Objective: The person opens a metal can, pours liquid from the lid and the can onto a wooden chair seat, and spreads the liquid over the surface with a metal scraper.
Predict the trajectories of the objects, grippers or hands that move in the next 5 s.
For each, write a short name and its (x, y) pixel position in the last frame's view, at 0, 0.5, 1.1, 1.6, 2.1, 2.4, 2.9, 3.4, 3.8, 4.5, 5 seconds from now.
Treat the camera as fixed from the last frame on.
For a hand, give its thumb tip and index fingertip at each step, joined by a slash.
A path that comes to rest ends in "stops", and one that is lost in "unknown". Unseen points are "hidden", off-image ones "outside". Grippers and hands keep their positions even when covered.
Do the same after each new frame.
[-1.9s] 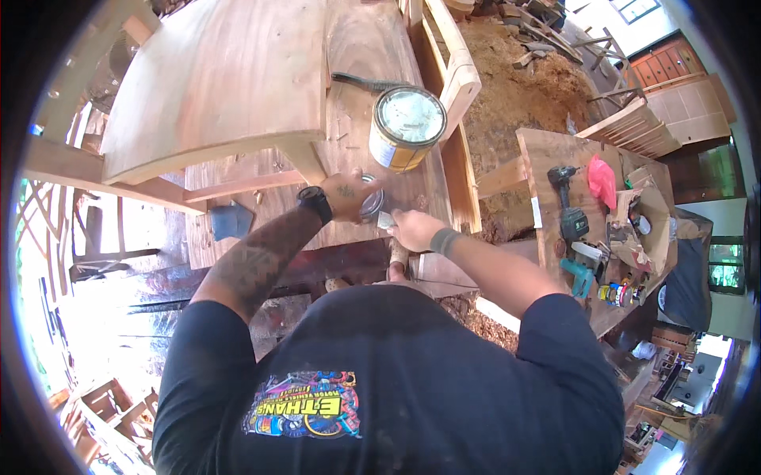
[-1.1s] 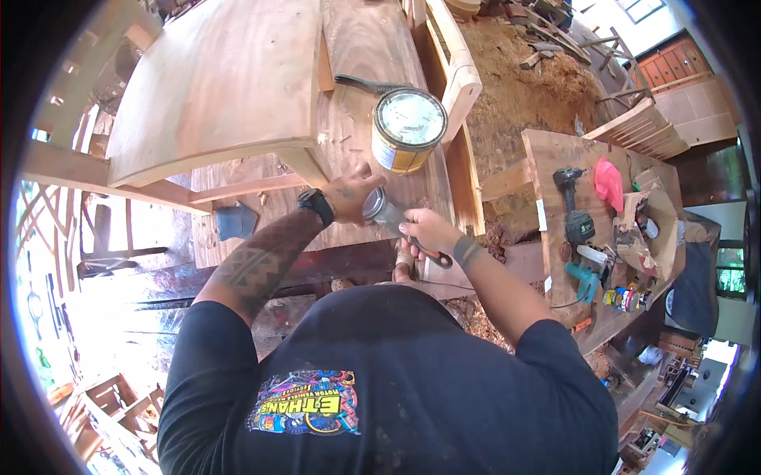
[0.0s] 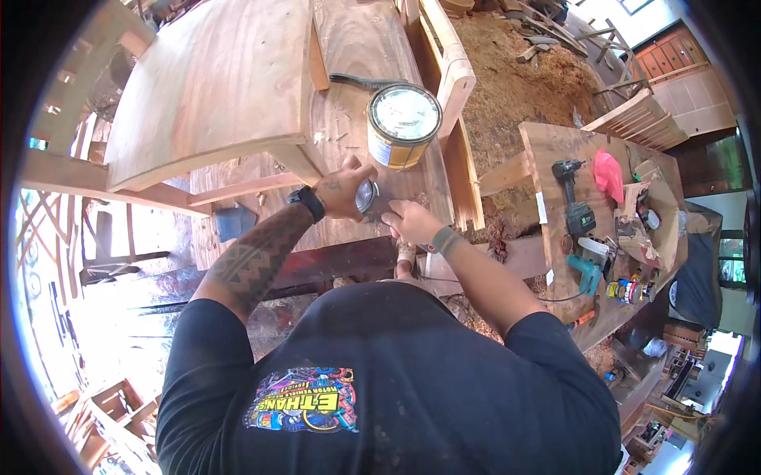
small round metal can lid: (366, 196) (368, 194) (377, 202) (375, 209) (335, 241) (344, 242) (331, 246) (308, 236) (315, 238) (313, 233) (310, 234)
putty knife with black and orange handle: (385, 211) (392, 210) (401, 232) (393, 227) (371, 188) (364, 195) (379, 203) (369, 212) (395, 212) (383, 192) (384, 194)
left hand: (358, 216)/(375, 175) (364, 212)/(375, 168) (371, 215)/(374, 172) (366, 236)/(384, 188) (344, 258)/(339, 211) (353, 260)/(347, 211) (343, 264)/(334, 215) (330, 251)/(311, 206) (335, 256)/(318, 209) (335, 254)/(316, 209) (333, 252)/(312, 209)
right hand: (385, 214)/(391, 221) (389, 210)/(395, 219) (383, 210)/(385, 222) (382, 220)/(386, 227) (392, 199)/(386, 193) (377, 208)/(381, 204) (383, 203)/(374, 194) (375, 219)/(368, 206) (398, 202)/(385, 195) (391, 201)/(387, 193) (391, 199)/(386, 203)

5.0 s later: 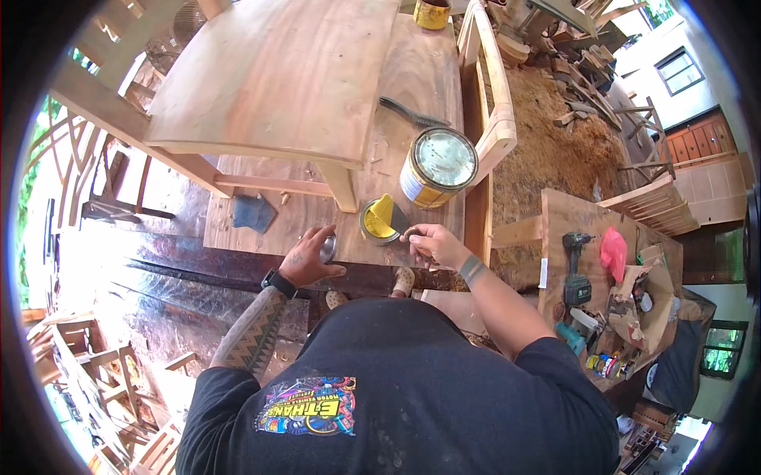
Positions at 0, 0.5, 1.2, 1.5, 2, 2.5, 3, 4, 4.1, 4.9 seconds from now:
small round metal can lid: (327, 248) (352, 237) (390, 223) (387, 222) (380, 221) stops
putty knife with black and orange handle: (404, 228) (415, 223) (446, 211) (423, 219) (359, 254) (328, 248) (292, 230) (293, 238) (296, 236) (297, 214)
larger dark metal scraper plate: (253, 213) (253, 213) (253, 213) (253, 213) (260, 209) (282, 252) (240, 258) (234, 266) (237, 263) (237, 248)
left hand: (342, 269)/(332, 223) (362, 258)/(351, 208) (401, 246)/(389, 194) (396, 259)/(385, 209) (272, 214)/(246, 202) (292, 268)/(285, 243) (228, 256)/(238, 249) (231, 265)/(257, 240) (231, 264)/(256, 238) (229, 251)/(248, 217)
right hand: (410, 235)/(404, 237) (421, 245)/(420, 233) (458, 237)/(452, 208) (443, 240)/(428, 210) (368, 278)/(358, 251) (333, 274)/(331, 247) (306, 253)/(295, 225) (336, 233)/(283, 232) (338, 233)/(285, 231) (333, 222)/(285, 209)

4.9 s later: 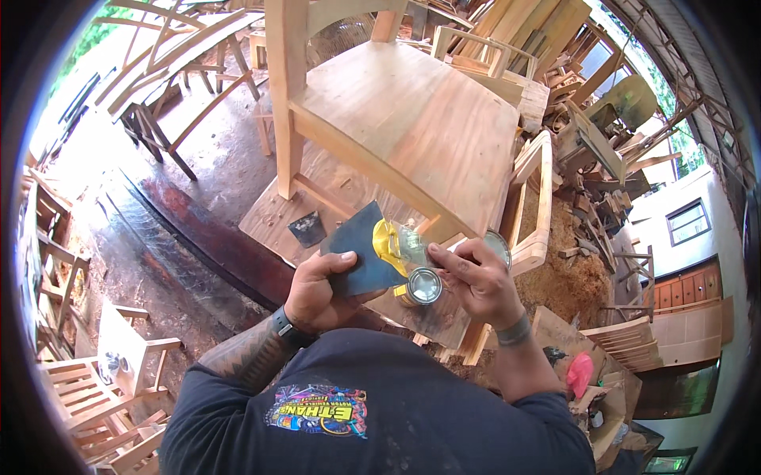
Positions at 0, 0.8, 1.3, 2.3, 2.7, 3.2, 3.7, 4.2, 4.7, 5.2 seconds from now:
putty knife with black and orange handle: (421, 252) (400, 267) (431, 264) (535, 210) (516, 183) (491, 259) (499, 273) stops
larger dark metal scraper plate: (363, 252) (367, 263) (349, 239) (355, 246) (374, 248) (302, 268) (231, 278) (195, 257) (209, 224) (234, 221)
smaller dark metal scraper plate: (308, 229) (308, 229) (308, 229) (308, 229) (308, 229) (308, 229) (302, 230) (306, 244) (323, 262) (311, 260)
left hand: (349, 250)/(367, 232) (347, 256)/(369, 248) (327, 242)/(345, 232) (317, 238)/(332, 231) (322, 242)/(336, 236) (271, 273)/(282, 264) (216, 294)/(233, 283) (191, 274)/(205, 262) (195, 243)/(211, 229) (227, 238)/(245, 228)
right hand: (445, 270)/(431, 245) (418, 279)/(404, 250) (446, 281)/(430, 253) (554, 228)/(543, 202) (536, 189)/(520, 179) (495, 261)/(500, 252) (299, 254)/(311, 220) (313, 250)/(312, 244) (335, 257)/(334, 241) (330, 280)/(320, 260)

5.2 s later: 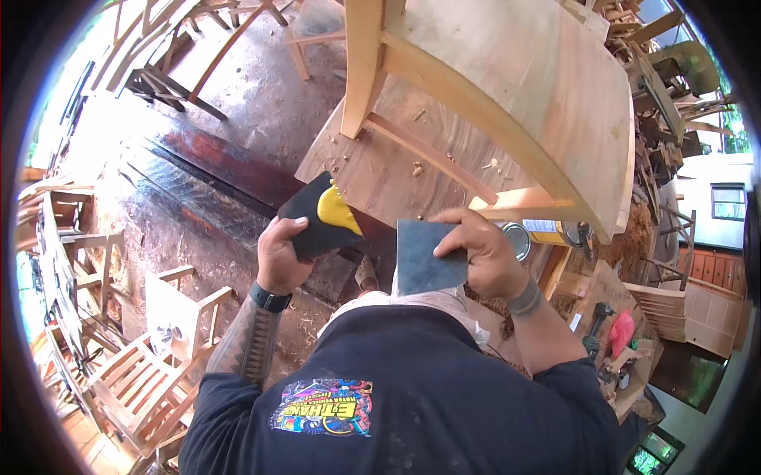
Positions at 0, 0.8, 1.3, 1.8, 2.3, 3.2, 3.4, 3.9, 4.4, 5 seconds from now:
larger dark metal scraper plate: (320, 217) (419, 183) (340, 129) (359, 247) (459, 51) outside outside outside outside outside
smaller dark metal scraper plate: (430, 255) (498, 275) (617, 79) (619, 51) (607, 47) (624, 74) (637, 126) (625, 110) (630, 197) (628, 162)
left hand: (296, 216)/(316, 195) (413, 165)/(427, 149) (299, 116)/(335, 89) (335, 238)/(358, 212) (427, 27)/(454, 21) outside outside outside outside outside
right hand: (442, 265)/(434, 246) (501, 278)/(484, 240) (623, 89)/(610, 63) (622, 56)/(621, 46) (613, 51)/(606, 40) (633, 80)/(621, 67) (634, 143)/(627, 121) (639, 107)/(628, 91) (643, 207)/(625, 186) (652, 179)/(642, 160)

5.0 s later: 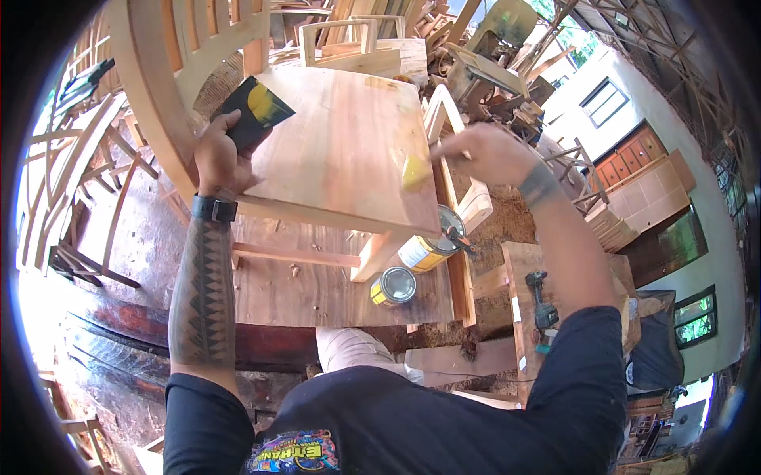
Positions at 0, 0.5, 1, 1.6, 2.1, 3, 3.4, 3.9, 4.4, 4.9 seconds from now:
larger dark metal scraper plate: (252, 113) (255, 111) (255, 112) (222, 274) (239, 336) (237, 345) (232, 330) (236, 333) (242, 327) (235, 331)
smaller dark metal scraper plate: (420, 166) (378, 200) (384, 191) (296, 182) (294, 183) (235, 162) (239, 148) (233, 123) (238, 116) (298, 56)
left hand: (236, 108)/(244, 102) (235, 105)/(247, 100) (239, 104)/(246, 97) (200, 278)/(209, 253) (223, 340)/(226, 322) (222, 350)/(224, 331) (217, 334)/(218, 318) (222, 337)/(225, 319) (227, 331)/(231, 313) (220, 334)/(225, 315)
right hand: (456, 161)/(437, 154) (402, 202)/(375, 190) (403, 180)/(390, 171) (314, 171)/(300, 165) (306, 171)/(290, 166) (249, 134)/(234, 141) (253, 133)/(236, 149) (240, 114)/(219, 126) (250, 102)/(237, 107) (305, 54)/(294, 55)

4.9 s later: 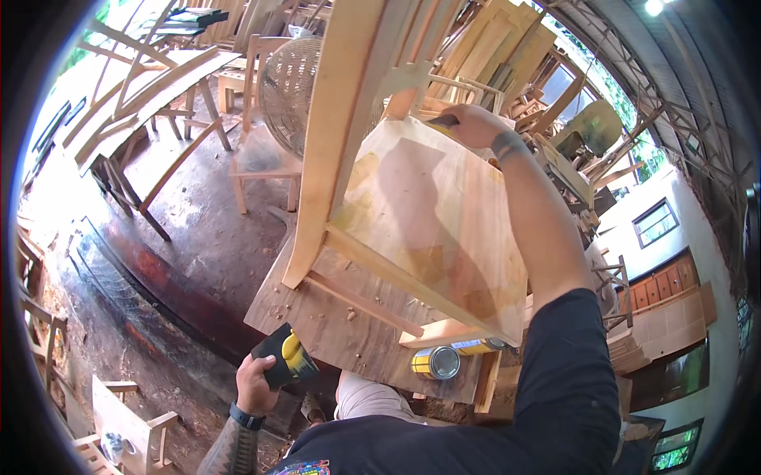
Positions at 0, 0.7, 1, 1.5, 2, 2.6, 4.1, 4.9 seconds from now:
larger dark metal scraper plate: (284, 357) (291, 356) (287, 358) (296, 357) (291, 363) (295, 341) (375, 320) (330, 311)
smaller dark metal scraper plate: (441, 121) (428, 136) (434, 129) (473, 138) (450, 151) (418, 122) (428, 342) (506, 181)
left hand: (268, 356)/(277, 337) (276, 355)/(283, 339) (272, 358)/(279, 341) (281, 354)/(289, 338) (275, 361)/(283, 345) (272, 335)/(287, 321) (362, 323)/(370, 292) (320, 322)/(319, 306)
right hand: (449, 123)/(437, 118) (436, 133)/(431, 125) (446, 126)/(448, 126) (481, 137)/(480, 128) (461, 148)/(451, 142) (421, 123)/(423, 121) (460, 351)/(429, 329) (514, 187)/(508, 178)

